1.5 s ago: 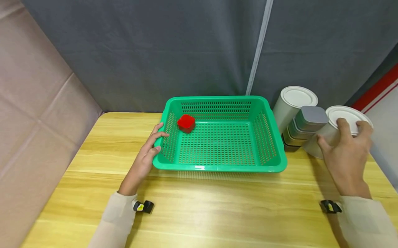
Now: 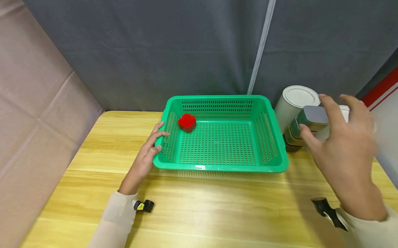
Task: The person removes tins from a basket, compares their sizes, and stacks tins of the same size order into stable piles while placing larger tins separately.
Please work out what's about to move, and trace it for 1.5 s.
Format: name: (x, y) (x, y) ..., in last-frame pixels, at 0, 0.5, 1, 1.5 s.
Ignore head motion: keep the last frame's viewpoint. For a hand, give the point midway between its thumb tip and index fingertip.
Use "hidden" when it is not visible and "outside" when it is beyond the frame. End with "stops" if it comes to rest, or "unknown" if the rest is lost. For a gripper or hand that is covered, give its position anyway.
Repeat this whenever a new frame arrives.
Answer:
right hand: (317, 112) (257, 102) (217, 99) (199, 99)

